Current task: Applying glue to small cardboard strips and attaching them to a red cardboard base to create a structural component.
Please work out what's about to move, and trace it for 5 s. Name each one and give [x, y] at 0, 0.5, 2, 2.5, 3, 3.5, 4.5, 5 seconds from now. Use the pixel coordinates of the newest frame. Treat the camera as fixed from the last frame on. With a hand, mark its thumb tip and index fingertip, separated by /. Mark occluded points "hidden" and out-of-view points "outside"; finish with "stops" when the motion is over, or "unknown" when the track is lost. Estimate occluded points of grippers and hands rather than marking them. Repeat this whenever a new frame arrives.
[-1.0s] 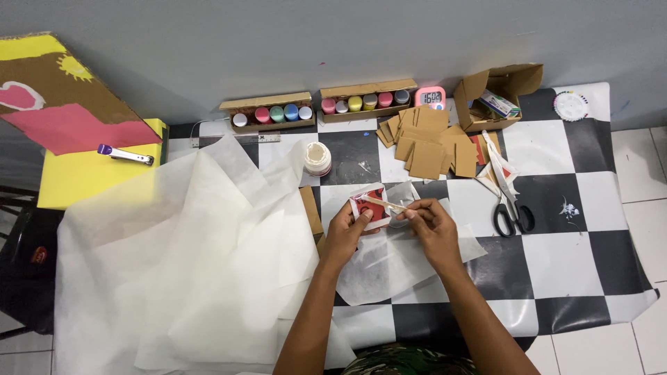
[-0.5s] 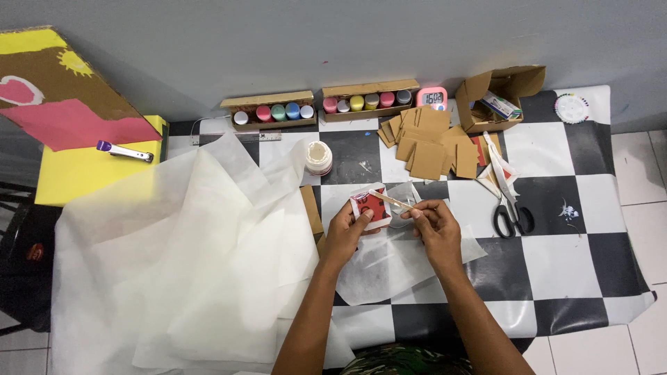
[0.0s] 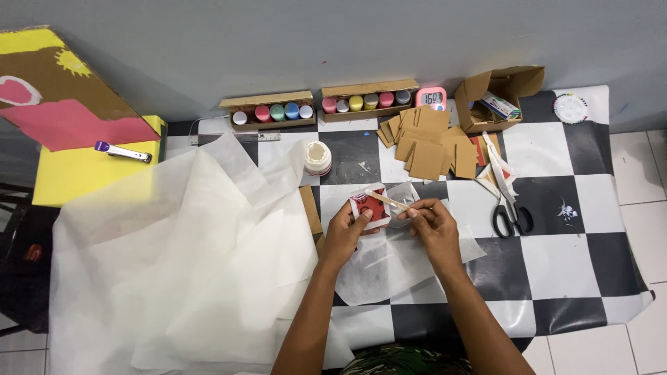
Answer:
red cardboard base with white edges: [370, 208] [369, 208] [371, 208] [372, 211] [377, 223] stops
wooden glue spreader stick: [391, 201] [390, 201] [396, 202] [400, 206] [420, 207] [416, 213] [416, 214] [410, 209]
left hand: [372, 211]/[373, 202] [372, 210]/[372, 203] [371, 211]/[372, 202] [371, 213]/[373, 205] [375, 227]/[376, 208] [373, 231]/[377, 210] stops
right hand: [409, 210]/[409, 206] [411, 211]/[410, 208] [415, 210]/[414, 206] [425, 210]/[419, 203] [444, 207]/[438, 202] [441, 208]/[434, 206] [439, 208]/[433, 206] [434, 204]/[427, 202]

